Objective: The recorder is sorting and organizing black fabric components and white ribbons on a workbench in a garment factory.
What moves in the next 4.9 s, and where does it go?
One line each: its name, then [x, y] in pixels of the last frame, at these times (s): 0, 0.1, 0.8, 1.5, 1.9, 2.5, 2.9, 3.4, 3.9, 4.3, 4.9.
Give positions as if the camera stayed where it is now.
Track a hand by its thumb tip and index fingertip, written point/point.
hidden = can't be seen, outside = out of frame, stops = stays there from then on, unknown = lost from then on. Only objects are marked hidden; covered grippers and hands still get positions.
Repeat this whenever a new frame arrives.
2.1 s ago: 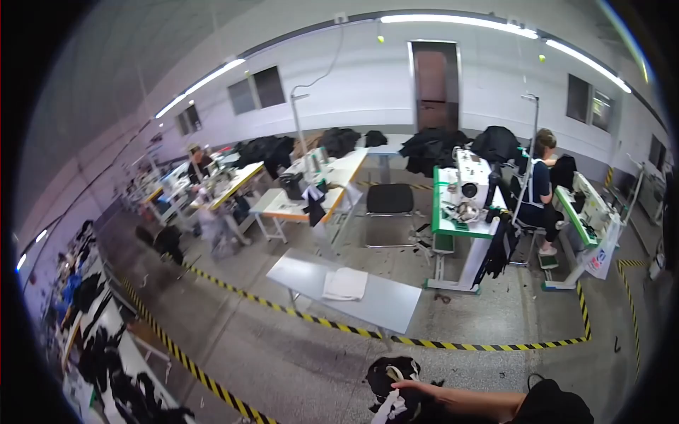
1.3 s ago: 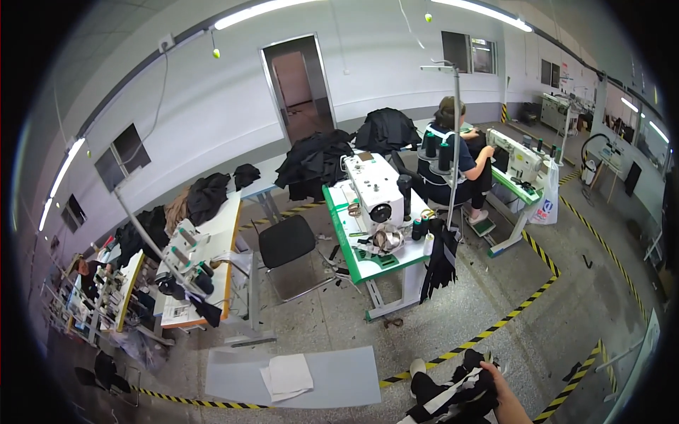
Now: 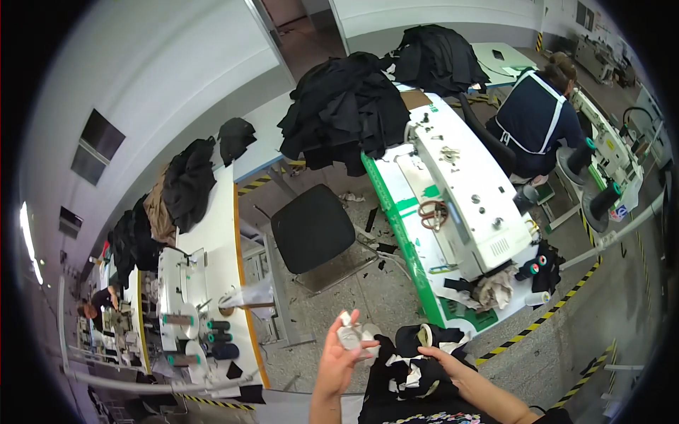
bundle of black fabric pieces: [416, 366] [403, 360] [348, 254] [283, 153] [262, 126] [265, 99] [293, 75] [337, 111] [333, 99] [327, 104] [323, 104]
olive green tie strip: [425, 336] [416, 330] [332, 242] [274, 168] [249, 126] [252, 91] [275, 77] [318, 105] [319, 97] [321, 101] [324, 103]
white ribbon: [403, 366] [387, 352] [351, 220] [300, 143] [268, 107] [259, 92] [278, 73] [326, 102] [312, 91] [316, 97] [310, 70]
left hand: [358, 351]/[343, 315] [328, 338]/[318, 307] [306, 252]/[321, 258] [244, 135]/[253, 120] [225, 102]/[232, 91] [232, 80]/[240, 76] [256, 68]/[261, 65] [302, 111]/[307, 112] [305, 103]/[302, 103] [313, 106]/[313, 100] [317, 110]/[314, 100]
right hand: [420, 352]/[407, 357] [410, 344]/[396, 349] [324, 225]/[315, 244] [302, 202]/[294, 204] [283, 161]/[282, 165] [291, 116]/[292, 124] [332, 79]/[337, 82] [380, 104]/[385, 107] [320, 96]/[320, 89] [317, 113]/[326, 114] [332, 101]/[334, 97]

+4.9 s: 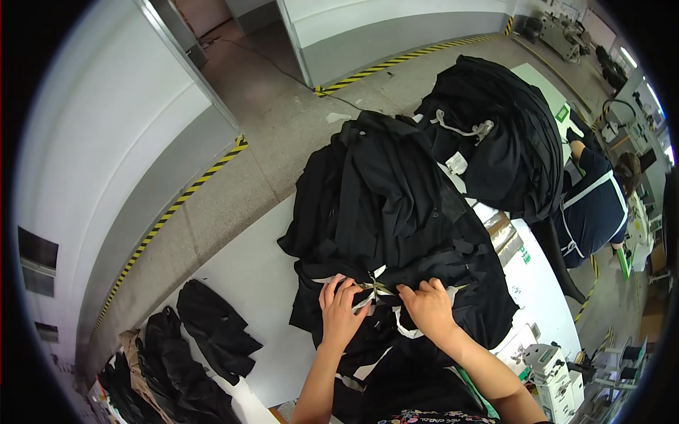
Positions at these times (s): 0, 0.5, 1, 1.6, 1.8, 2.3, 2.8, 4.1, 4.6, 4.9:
bundle of black fabric pieces: [384, 302] [380, 302] [381, 305] [383, 309] [384, 312] [386, 311] [388, 311] [345, 301] [328, 380] [328, 385]
olive green tie strip: [377, 287] [377, 287] [384, 289] [387, 296] [385, 296] [386, 297] [391, 296] hidden hidden hidden
left hand: [366, 304]/[358, 288] [367, 311]/[363, 295] [369, 313]/[367, 309] [372, 312]/[365, 298] [374, 308]/[364, 295] [379, 312]/[368, 294] [373, 281]/[370, 297] [406, 267]/[400, 262] outside unknown
right hand: [403, 298]/[403, 286] [390, 284]/[389, 277] [379, 277]/[386, 279] [390, 287]/[388, 285] [394, 295]/[394, 286] [398, 294]/[396, 289] [404, 292]/[405, 290] [407, 259]/[406, 257] [403, 281]/[408, 280] [402, 258]/[407, 253]

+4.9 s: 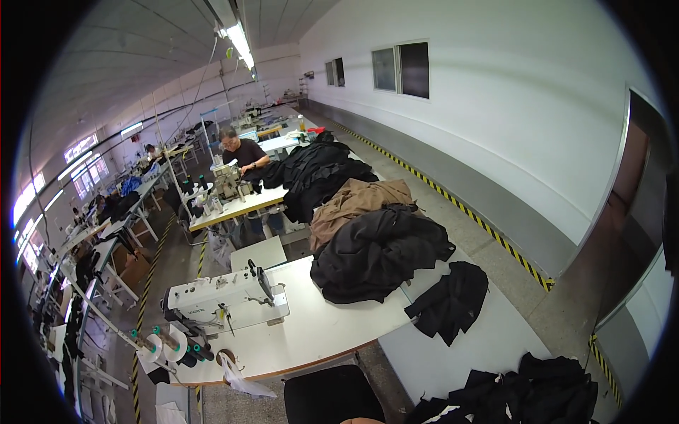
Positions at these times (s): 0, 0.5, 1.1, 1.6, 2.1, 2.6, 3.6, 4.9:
bundle of black fabric pieces: [467, 409] [471, 409] [476, 404] [476, 401] [478, 402] [478, 402] [492, 417] outside
olive green tie strip: hidden hidden [496, 403] [493, 401] [492, 406] [492, 406] [529, 396] [508, 423]
left hand: outside outside [494, 407]/[493, 414] [491, 409]/[485, 422] [483, 421]/outside outside/[487, 420] [474, 413]/[482, 415] [492, 408]/[495, 409]
right hand: outside outside [492, 418]/[489, 421] [488, 422]/[486, 422] [493, 422]/[489, 423] outside [536, 406]/[527, 417] outside

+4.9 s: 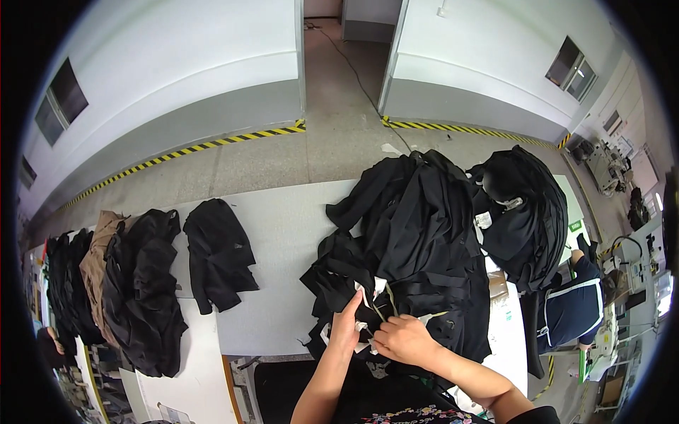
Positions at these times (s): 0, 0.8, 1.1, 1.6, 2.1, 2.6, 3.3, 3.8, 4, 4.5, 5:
bundle of black fabric pieces: [377, 310] [386, 309] [385, 311] [380, 307] [374, 310] [376, 304] [372, 300] [397, 268] [392, 263] [402, 276] [415, 284]
olive green tie strip: [386, 303] [420, 294] [428, 298] [445, 288] [445, 288] [445, 288] [447, 288] [473, 280] [464, 268] [454, 272] [473, 264]
left hand: [357, 292]/[362, 286] [352, 290]/[368, 284] [348, 292]/[364, 284] [356, 304]/[367, 291] [352, 318]/[366, 301] [355, 285]/[376, 284] [346, 284]/[361, 281] [341, 257]/[353, 244] [340, 263]/[348, 252] [391, 290]/[392, 271] [412, 288]/[420, 272]
right hand: [377, 347]/[386, 342] [453, 276]/[470, 257] [496, 247]/[512, 236] [385, 296]/[380, 279] [386, 298]/[383, 292] [372, 327]/[386, 288] [402, 329]/[402, 302] [459, 299]/[450, 269] [450, 282]/[441, 262] [435, 294]/[431, 265] [436, 301]/[445, 281]

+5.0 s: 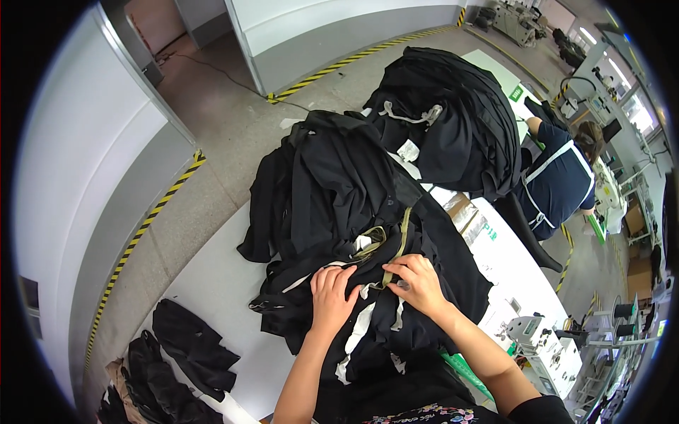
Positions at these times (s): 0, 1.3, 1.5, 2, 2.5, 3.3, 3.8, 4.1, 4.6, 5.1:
bundle of black fabric pieces: [359, 284] [362, 285] [363, 286] [366, 286] [352, 280] [343, 283] [366, 278] [363, 282] [368, 282] [374, 290]
olive green tie strip: [397, 257] [411, 252] [412, 251] [415, 248] [419, 250] [417, 246] [418, 245] [381, 257] [383, 252] [392, 246]
white ribbon: [363, 318] [363, 318] [363, 318] [363, 318] [363, 318] [363, 318] [363, 318] [363, 318] [363, 318] [387, 278]
left hand: [359, 288]/[355, 269] [357, 298]/[363, 285] [355, 299]/[362, 288] [352, 273]/[349, 259] [314, 241]/[312, 240] [286, 261]/[275, 242] [373, 300]/[361, 267] [360, 286]/[355, 262] [356, 281]/[355, 269] [351, 285]/[352, 268]
right hand: [394, 286]/[388, 265] [393, 301]/[389, 270] [393, 300]/[388, 266] [393, 301]/[390, 274] [395, 302]/[388, 279] [402, 295]/[392, 273] [392, 288]/[392, 271] [381, 266]/[383, 256] [392, 265]/[390, 246] [411, 311]/[409, 298]

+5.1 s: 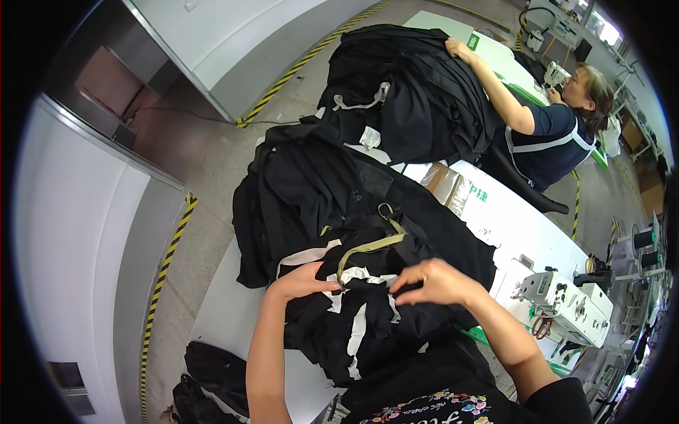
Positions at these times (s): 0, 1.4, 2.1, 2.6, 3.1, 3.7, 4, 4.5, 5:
bundle of black fabric pieces: [363, 288] [370, 286] [360, 290] [361, 292] [369, 288] [351, 297] [350, 302] [359, 296] [357, 296]
white ribbon: [363, 278] [352, 277] [326, 295] [324, 298] [331, 296] [332, 298] [332, 295] [345, 286] [347, 293]
left hand: [340, 289]/[341, 271] [341, 288]/[345, 264] [341, 283]/[344, 257] [340, 281]/[344, 260] [343, 279]/[346, 259] [342, 280]/[327, 243] [332, 296]/[312, 272] [331, 304]/[325, 300] [314, 305]/[319, 311]
right hand: [401, 302]/[396, 289] [339, 316]/[343, 306] [323, 387]/[321, 382] outside/[294, 418] outside [385, 270]/[381, 264] [388, 268]/[388, 261] [371, 286]/[370, 275] [387, 290]/[391, 285]

